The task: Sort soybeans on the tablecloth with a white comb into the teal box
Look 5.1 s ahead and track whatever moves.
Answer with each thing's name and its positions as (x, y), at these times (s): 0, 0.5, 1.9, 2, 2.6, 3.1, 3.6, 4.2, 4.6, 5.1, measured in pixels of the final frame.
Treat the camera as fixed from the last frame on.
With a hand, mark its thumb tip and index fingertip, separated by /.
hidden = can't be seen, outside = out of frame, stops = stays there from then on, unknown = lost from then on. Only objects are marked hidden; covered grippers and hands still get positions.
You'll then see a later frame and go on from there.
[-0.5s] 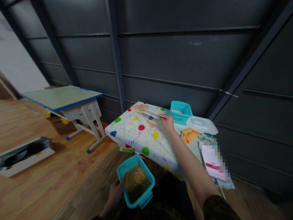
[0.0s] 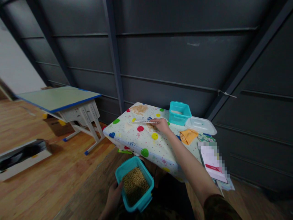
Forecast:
white plastic comb: (146, 122) (155, 121) (149, 125) (149, 125) (155, 131) (153, 137) (160, 137) (173, 150) (158, 153) (161, 147)
teal box with soybeans: (135, 184) (134, 183) (135, 175) (136, 175) (136, 177) (136, 177) (137, 177) (143, 182) (142, 181) (137, 175)
right hand: (153, 123)/(149, 121) (161, 124)/(158, 122) (156, 127)/(152, 125) (156, 128)/(152, 125) (166, 138)/(159, 132) (165, 147)/(156, 139) (169, 147)/(163, 141) (182, 164)/(179, 158) (170, 169)/(163, 161) (171, 158)/(167, 153)

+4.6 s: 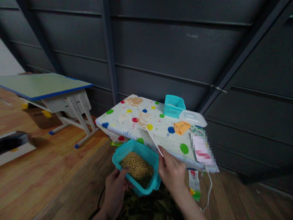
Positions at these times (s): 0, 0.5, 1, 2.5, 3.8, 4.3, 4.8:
white plastic comb: (153, 141) (157, 135) (158, 133) (150, 148) (151, 120) (142, 117) (140, 119)
teal box with soybeans: (137, 167) (132, 162) (131, 162) (131, 162) (131, 162) (129, 161) (127, 161)
left hand: (131, 166)/(129, 171) (125, 160)/(123, 162) (124, 160)/(122, 164) stops
right hand: (164, 155)/(157, 147) (165, 144)/(162, 141) (167, 139)/(163, 136) (162, 153)/(154, 150) (157, 124)/(156, 125) (149, 122)/(146, 120) (147, 124)/(144, 123)

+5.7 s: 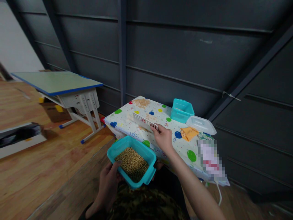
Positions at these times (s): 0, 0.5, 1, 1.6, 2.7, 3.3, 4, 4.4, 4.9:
white plastic comb: (146, 123) (157, 128) (161, 131) (162, 132) (161, 134) (160, 131) (157, 133) (155, 134) (157, 129)
right hand: (152, 127)/(149, 127) (164, 130)/(163, 131) (168, 133)/(167, 133) (171, 134)/(170, 135) (170, 136)/(169, 136) (168, 134)/(167, 137) (165, 136)/(164, 138) (163, 136)/(162, 139) (165, 132)/(164, 136)

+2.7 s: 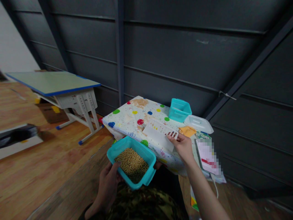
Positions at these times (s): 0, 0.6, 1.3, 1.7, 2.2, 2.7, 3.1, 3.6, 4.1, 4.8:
white plastic comb: (159, 134) (158, 130) (155, 133) (153, 134) (156, 129) (151, 128) (148, 130) (146, 132) stops
right hand: (168, 135)/(167, 135) (166, 133)/(165, 137) (163, 135)/(162, 137) (161, 136)/(160, 138) (163, 132)/(162, 135) (158, 130)/(158, 134) (155, 131)/(156, 137) (154, 133)/(154, 137) stops

